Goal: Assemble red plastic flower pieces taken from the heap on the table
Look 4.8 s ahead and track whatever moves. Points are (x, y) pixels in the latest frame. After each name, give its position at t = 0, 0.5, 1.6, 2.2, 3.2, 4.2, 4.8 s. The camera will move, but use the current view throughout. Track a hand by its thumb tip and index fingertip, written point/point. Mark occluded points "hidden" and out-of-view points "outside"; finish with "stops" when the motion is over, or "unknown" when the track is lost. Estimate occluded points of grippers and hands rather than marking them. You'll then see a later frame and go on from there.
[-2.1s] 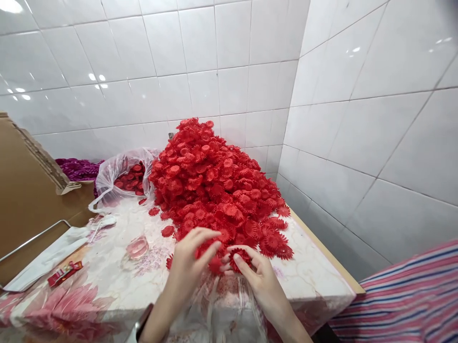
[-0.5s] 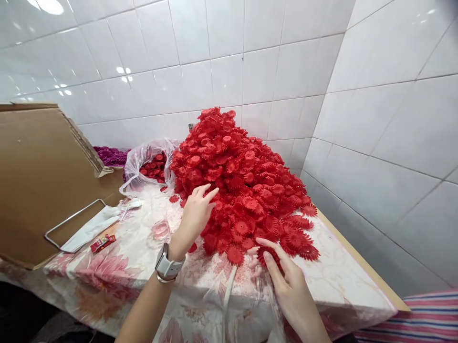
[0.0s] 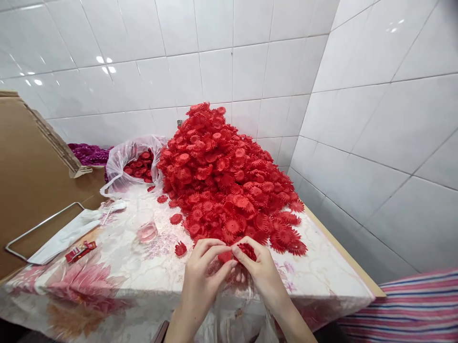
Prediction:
stack of red plastic flower pieces: (245, 253) (238, 254) (249, 253) (243, 253) (246, 250) (236, 255) (230, 251)
left hand: (230, 258)/(233, 253) (223, 248)/(230, 249) (212, 206)/(213, 207) (237, 251)/(236, 251) (199, 184)/(203, 185) (220, 260)/(224, 256) (216, 242)/(226, 242)
right hand: (230, 242)/(232, 256) (244, 236)/(230, 250) (235, 243)/(239, 256) (234, 258)/(231, 243) (242, 247)/(236, 238) (220, 245)/(230, 258) (237, 237)/(229, 247)

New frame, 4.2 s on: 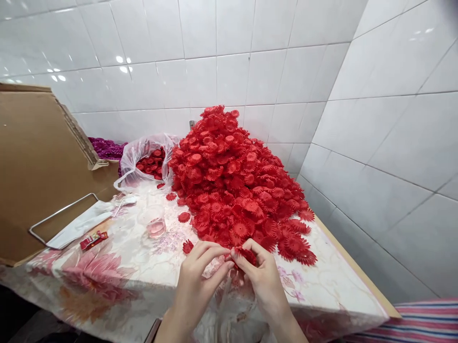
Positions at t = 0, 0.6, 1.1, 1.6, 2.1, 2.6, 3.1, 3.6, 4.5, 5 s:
stack of red plastic flower pieces: (245, 257) (240, 252) (253, 253) (254, 252) (247, 253) (235, 250) (251, 248) (259, 251) (239, 221) (248, 233)
left hand: (228, 260)/(233, 257) (226, 243)/(236, 243) (202, 220)/(214, 205) (226, 235)/(227, 235) (233, 248)/(239, 253) (218, 235)/(224, 244) (232, 246)/(226, 253) (226, 241)/(215, 225) (200, 227)/(202, 212) (193, 227)/(201, 218)
right hand: (230, 245)/(238, 259) (247, 239)/(238, 249) (246, 242)/(238, 237) (241, 242)/(238, 244) (253, 239)/(234, 238) (238, 251)/(226, 233) (252, 242)/(240, 226) (257, 242)/(246, 229) (235, 220)/(236, 206) (240, 223)/(235, 218)

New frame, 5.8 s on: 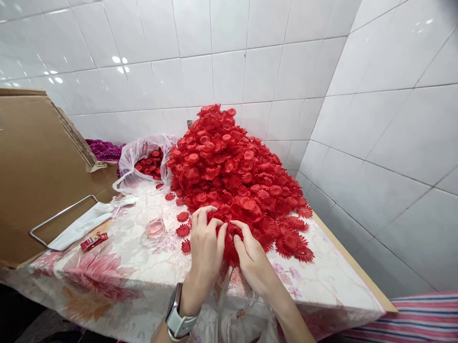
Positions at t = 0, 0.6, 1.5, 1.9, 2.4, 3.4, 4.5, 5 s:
stack of red plastic flower pieces: (233, 240) (250, 243) (242, 243) (251, 240) (252, 237) (248, 239) (214, 245) (220, 251)
left hand: (219, 221)/(224, 225) (232, 237)/(235, 234) (222, 225)/(227, 229) (203, 219)/(209, 208) (213, 229)/(221, 221) (230, 230)/(230, 218) (225, 229)/(226, 243) (216, 226)/(225, 257)
right hand: (235, 235)/(227, 223) (239, 236)/(234, 231) (237, 238)/(231, 217) (242, 233)/(244, 216) (248, 227)/(243, 217) (252, 227)/(249, 210) (251, 230)/(248, 213) (228, 241)/(227, 221)

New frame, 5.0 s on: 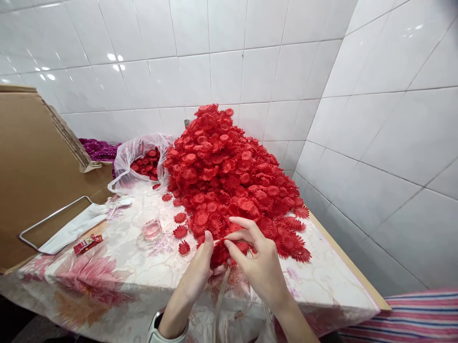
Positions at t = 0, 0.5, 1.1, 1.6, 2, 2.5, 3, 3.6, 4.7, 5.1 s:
stack of red plastic flower pieces: (218, 253) (208, 246) (219, 255) (209, 252) (223, 256) (207, 249) (219, 262) (210, 256) (215, 256) (220, 256)
left hand: (214, 228)/(223, 258) (217, 232)/(216, 248) (218, 238)/(218, 261) (216, 236)/(208, 255) (226, 246)/(222, 269) (217, 235)/(207, 255) (215, 239)/(233, 264) (218, 240)/(215, 265) (212, 237)/(211, 275) (231, 245)/(222, 270)
right hand: (226, 242)/(226, 222) (249, 229)/(247, 215) (236, 229)/(235, 223) (233, 238)/(231, 230) (233, 235)/(231, 227) (237, 236)/(229, 231) (227, 251)/(219, 237) (247, 227)/(241, 219) (223, 253)/(219, 235) (242, 231)/(243, 227)

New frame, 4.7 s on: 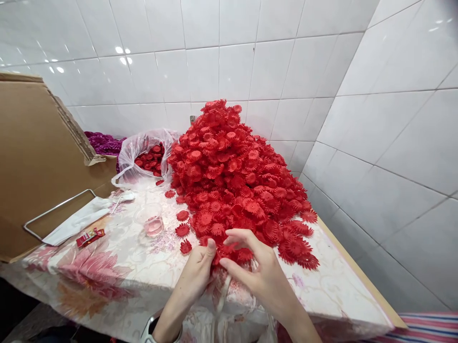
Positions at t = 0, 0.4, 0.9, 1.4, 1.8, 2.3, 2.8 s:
left hand: (216, 238)/(213, 277) (236, 249)/(225, 273) (214, 238)/(212, 273) (209, 240)/(218, 284) (226, 250)/(222, 278) (218, 241)/(207, 281) (230, 247)/(219, 281)
right hand: (226, 257)/(223, 237) (247, 234)/(248, 230) (227, 256)/(225, 238) (225, 262)/(217, 244) (256, 225)/(254, 219) (224, 259)/(221, 238) (247, 233)/(249, 225)

